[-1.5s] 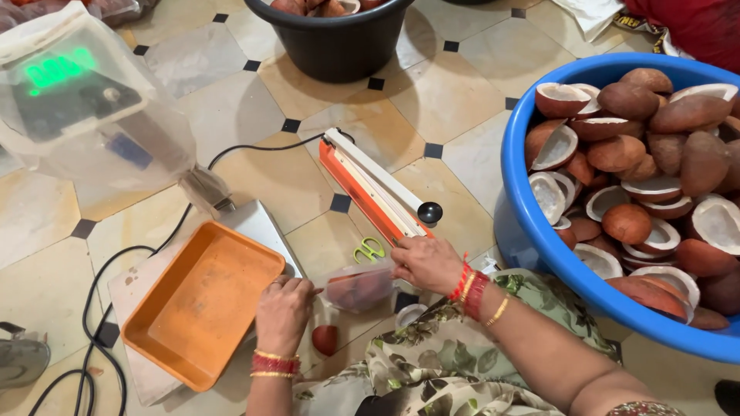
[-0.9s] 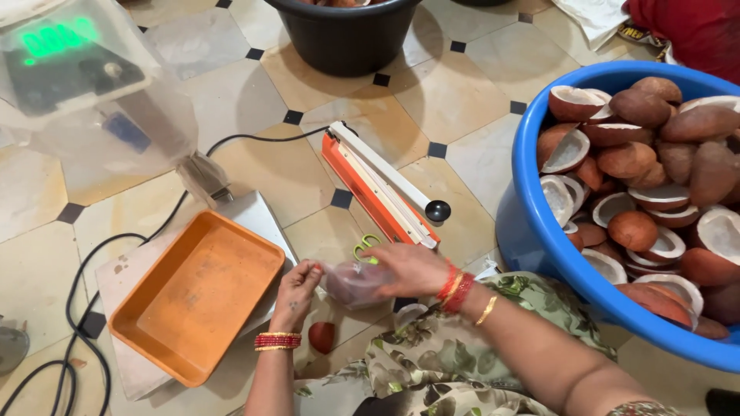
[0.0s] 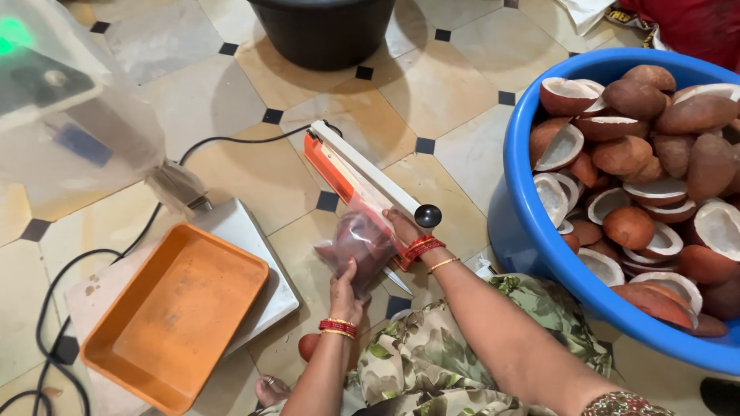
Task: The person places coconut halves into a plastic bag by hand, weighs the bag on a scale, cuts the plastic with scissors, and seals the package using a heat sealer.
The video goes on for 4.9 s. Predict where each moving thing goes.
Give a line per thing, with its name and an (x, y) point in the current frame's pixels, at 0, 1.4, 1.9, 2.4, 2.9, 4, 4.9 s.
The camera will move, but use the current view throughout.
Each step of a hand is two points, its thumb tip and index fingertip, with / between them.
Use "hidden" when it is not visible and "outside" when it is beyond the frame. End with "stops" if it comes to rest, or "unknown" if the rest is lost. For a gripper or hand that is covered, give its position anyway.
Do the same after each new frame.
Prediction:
clear plastic bag of coconut halves: (362, 245) (358, 235) (357, 229) (352, 235) (349, 241) (346, 234) (259, 287)
green-handled scissors: (391, 275) (391, 275) (391, 275) (391, 275) (391, 275) hidden (383, 204)
orange and white heat sealer: (364, 185) (365, 196) (366, 194) (360, 197) (349, 192) stops
left hand: (353, 260)/(352, 257) (351, 250)/(336, 235) (343, 244)/(334, 231) (347, 254)/(337, 235) (343, 251)/(331, 237) (330, 248)/(331, 241) (232, 325)/(242, 294)
right hand: (386, 211)/(386, 216) (407, 201)/(416, 195) (413, 196)/(421, 197) (417, 185)/(419, 193) (401, 196)/(396, 187) (366, 293)/(363, 271) (362, 219)/(361, 214)

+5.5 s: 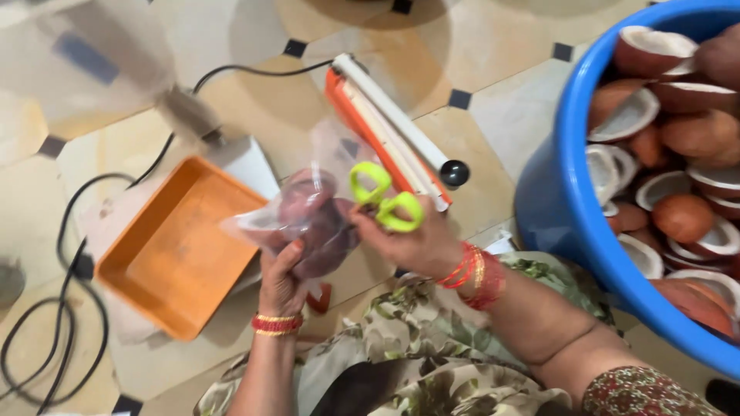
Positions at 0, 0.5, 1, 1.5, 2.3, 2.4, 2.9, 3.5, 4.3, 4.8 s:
clear plastic bag of coconut halves: (306, 220) (326, 222) (352, 242) (348, 253) (340, 228) (340, 226) (336, 230) (336, 229) (345, 227) (343, 230)
green-handled scissors: (376, 202) (431, 215) (415, 221) (366, 216) (348, 189) (349, 189) (345, 196) (347, 195) (375, 168) (374, 160)
left hand: (298, 244)/(293, 209) (310, 253)/(308, 215) (356, 273)/(336, 226) (363, 281)/(338, 223) (367, 278)/(371, 253) (370, 276)/(373, 252) (363, 282)/(373, 254) (372, 282)/(375, 263) (369, 287)/(375, 262) (356, 252)/(342, 239)
right hand: (355, 229)/(357, 225) (385, 218)/(383, 206) (357, 240)/(343, 224) (353, 243)/(348, 236) (346, 207)/(348, 198) (344, 206)/(347, 197) (333, 209)/(333, 202) (343, 217)/(342, 209) (357, 189)/(358, 183) (365, 176)/(374, 183)

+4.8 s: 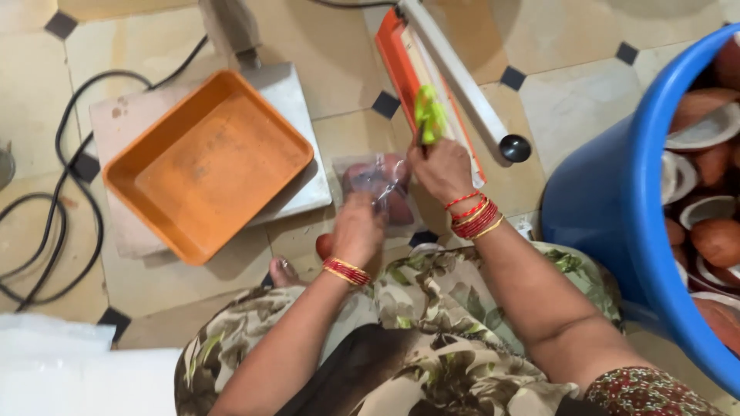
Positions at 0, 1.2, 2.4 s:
green-handled scissors: (427, 125) (480, 131) (397, 153)
right hand: (414, 139)/(420, 149) (479, 138)/(466, 148) (419, 173)/(416, 159)

